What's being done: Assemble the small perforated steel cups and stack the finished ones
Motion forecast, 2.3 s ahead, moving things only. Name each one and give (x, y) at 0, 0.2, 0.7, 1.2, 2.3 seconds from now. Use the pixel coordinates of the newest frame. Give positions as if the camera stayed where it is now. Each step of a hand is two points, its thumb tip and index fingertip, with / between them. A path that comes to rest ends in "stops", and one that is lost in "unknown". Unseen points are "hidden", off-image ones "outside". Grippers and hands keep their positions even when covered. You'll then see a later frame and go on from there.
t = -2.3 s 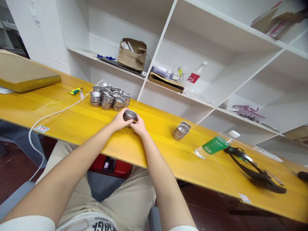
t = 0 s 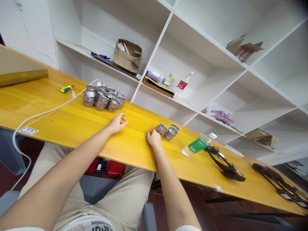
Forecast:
left hand: (128, 122)/(125, 117) (127, 122)/(125, 117) (127, 122)/(126, 118) (127, 123)/(126, 121) (129, 127)/(129, 127)
right hand: (149, 132)/(151, 130) (152, 130)/(155, 129) (153, 130)/(156, 129) (151, 130)/(154, 126) (163, 131)/(161, 124)

